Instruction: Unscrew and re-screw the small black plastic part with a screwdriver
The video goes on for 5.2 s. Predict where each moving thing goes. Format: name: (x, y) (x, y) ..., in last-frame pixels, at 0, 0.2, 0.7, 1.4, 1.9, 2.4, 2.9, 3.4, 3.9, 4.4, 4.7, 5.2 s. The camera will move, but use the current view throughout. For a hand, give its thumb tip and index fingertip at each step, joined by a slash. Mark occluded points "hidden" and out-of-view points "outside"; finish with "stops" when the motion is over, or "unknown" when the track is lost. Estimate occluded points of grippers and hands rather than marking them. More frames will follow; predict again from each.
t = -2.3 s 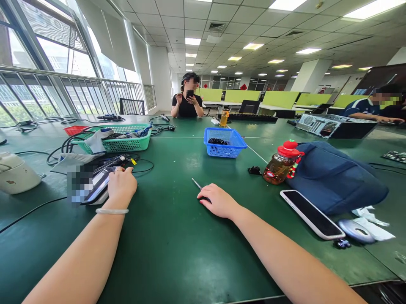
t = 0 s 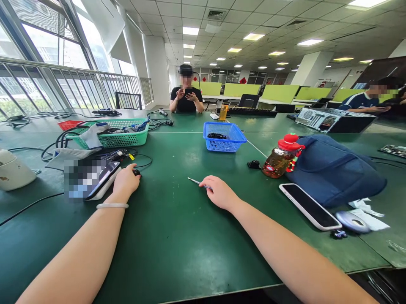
slim metal screwdriver: (199, 183) (203, 179) (198, 190) (189, 193) (196, 191) (196, 192) (207, 175) (199, 177) (203, 178) stops
small black plastic part: (136, 172) (166, 177) (185, 188) (185, 187) (186, 192) (187, 192) (183, 190) (182, 189) (160, 181) (142, 175) (132, 172) (132, 174)
left hand: (139, 174)/(136, 165) (169, 180)/(169, 167) (192, 195)/(190, 182) (190, 193)/(191, 182) (193, 196)/(189, 176) (192, 196)/(190, 177) (188, 195)/(191, 177) (189, 192)/(190, 174) (146, 176)/(148, 167) (130, 180)/(132, 176) (128, 176)/(132, 171) (126, 167)/(129, 158)
right hand: (210, 188)/(200, 188) (210, 182)/(202, 180) (205, 192)/(201, 190) (196, 212)/(190, 213) (211, 194)/(207, 197) (207, 198)/(201, 201) (216, 181)/(210, 181) (208, 180)/(207, 183) stops

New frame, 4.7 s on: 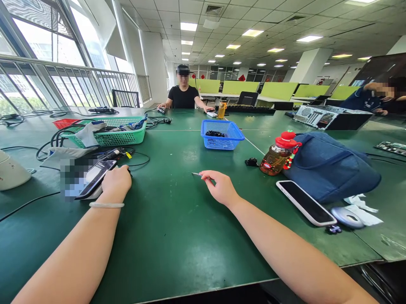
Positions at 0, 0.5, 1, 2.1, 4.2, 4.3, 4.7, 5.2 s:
slim metal screwdriver: (202, 176) (203, 175) (203, 176) (201, 177) (200, 177) (201, 178) (201, 175) (231, 145)
left hand: (124, 175)/(128, 170) (122, 166)/(125, 156) (120, 168)/(126, 159) (125, 175)/(131, 166) (134, 193)/(127, 183) unknown
right hand: (207, 179)/(202, 180) (207, 179)/(202, 180) (207, 179)/(202, 180) (205, 181)/(200, 181) (205, 182)/(200, 183) (205, 182)/(200, 183) (205, 180)/(200, 181) (232, 161)/(226, 156)

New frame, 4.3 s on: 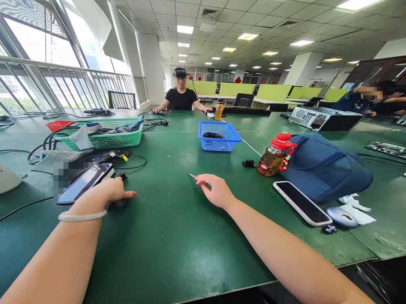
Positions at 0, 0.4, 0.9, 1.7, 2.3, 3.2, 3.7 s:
slim metal screwdriver: (199, 179) (198, 176) (228, 146) (240, 150) (239, 149) (239, 147) (234, 151)
small black plastic part: (121, 177) (121, 177) (124, 174) (128, 171) (128, 170) hidden hidden
right hand: (203, 184)/(197, 185) (203, 182)/(198, 183) (229, 162)/(223, 157) (236, 163)/(235, 152) (235, 163)/(234, 152) (236, 163)/(234, 151) (233, 164)/(230, 153)

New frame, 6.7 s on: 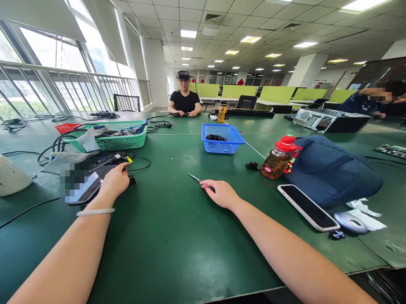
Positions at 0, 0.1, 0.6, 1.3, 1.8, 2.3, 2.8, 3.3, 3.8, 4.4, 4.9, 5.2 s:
small black plastic part: (131, 179) (132, 179) (133, 177) (130, 173) (140, 177) (134, 177) (129, 176) (131, 175) (133, 176) (133, 177) (130, 172) (132, 176)
left hand: (126, 170)/(129, 163) (125, 168)/(127, 162) (136, 180)/(138, 169) (127, 177)/(132, 170) (141, 178)/(140, 170) (140, 176)/(131, 170) (131, 178)/(131, 169) (133, 176)/(131, 170) (136, 179)/(130, 169) (134, 180)/(131, 172) (131, 175)/(127, 171) (133, 177)/(129, 171)

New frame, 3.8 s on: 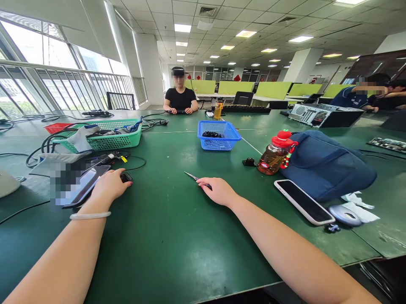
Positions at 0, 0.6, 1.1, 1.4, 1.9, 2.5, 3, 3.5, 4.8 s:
slim metal screwdriver: (197, 180) (197, 180) (197, 179) (197, 179) (197, 179) (198, 179) (211, 174) (215, 183) (195, 211)
small black plastic part: (126, 177) (126, 178) (124, 173) (126, 177) (125, 178) (149, 174) (187, 196) (186, 195) (184, 194)
left hand: (129, 180)/(123, 169) (128, 181)/(125, 172) (125, 176)/(120, 171) (126, 177)/(123, 172) (127, 179)/(122, 173) (151, 176)/(150, 167) (189, 201)/(191, 186) (189, 199)/(188, 192) (188, 198)/(187, 193)
right hand: (204, 187)/(197, 183) (204, 187)/(197, 183) (204, 187)/(197, 183) (203, 187)/(197, 183) (204, 186)/(197, 183) (206, 188)/(197, 182) (210, 175)/(204, 170) (206, 175)/(207, 178) (184, 232)/(199, 219)

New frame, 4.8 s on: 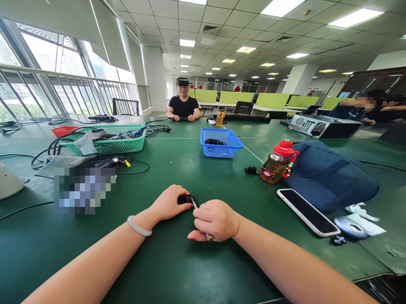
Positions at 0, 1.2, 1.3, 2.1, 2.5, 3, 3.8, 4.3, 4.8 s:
slim metal screwdriver: (200, 217) (195, 222) (194, 224) (196, 223) (196, 223) (196, 222) stops
right hand: (190, 239)/(204, 225) (185, 226)/(194, 223) (185, 227)/(193, 224) (184, 229)/(195, 225) (184, 225)/(196, 223) (183, 228)/(197, 225) (183, 227)/(196, 226) (185, 225)/(196, 223) (184, 222)/(195, 220)

